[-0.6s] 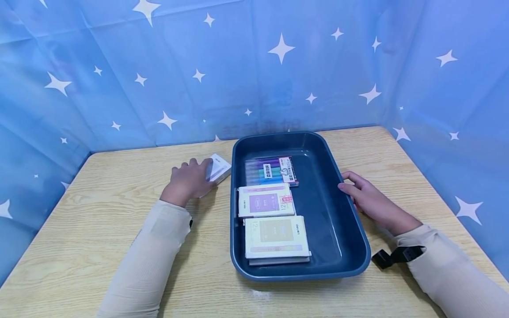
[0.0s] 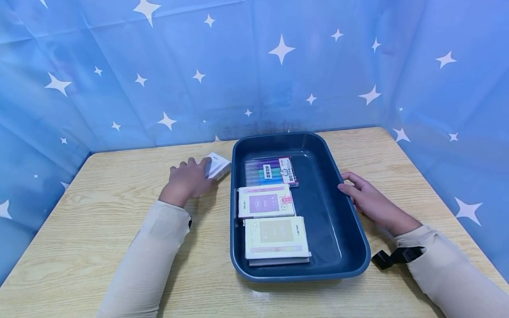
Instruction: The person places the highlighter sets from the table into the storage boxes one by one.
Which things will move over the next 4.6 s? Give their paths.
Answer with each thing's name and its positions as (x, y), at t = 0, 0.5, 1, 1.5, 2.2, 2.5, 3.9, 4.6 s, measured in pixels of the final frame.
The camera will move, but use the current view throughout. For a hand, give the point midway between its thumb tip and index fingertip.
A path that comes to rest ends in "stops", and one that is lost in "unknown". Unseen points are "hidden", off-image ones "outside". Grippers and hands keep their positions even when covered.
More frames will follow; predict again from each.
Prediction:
white and pale blue highlighter box: (216, 166) (215, 163) (213, 156) (214, 153) (218, 151) (220, 151) (228, 151) (232, 150)
left hand: (218, 168) (217, 163) (216, 156) (216, 152) (220, 150) (222, 150) (231, 152) (236, 153)

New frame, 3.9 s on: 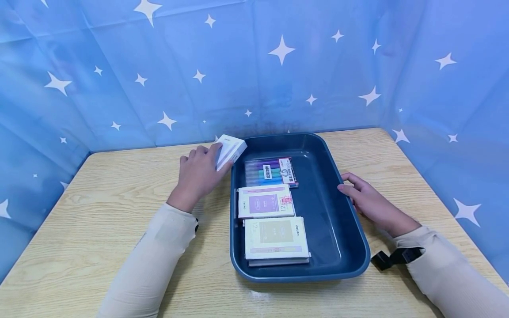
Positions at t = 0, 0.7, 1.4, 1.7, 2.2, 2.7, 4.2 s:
white and pale blue highlighter box: (228, 151) (232, 150) (236, 151) (240, 151) (243, 151) (249, 152) hidden
left hand: (231, 152) (236, 153) (240, 155) (244, 156) (247, 155) (254, 155) unknown

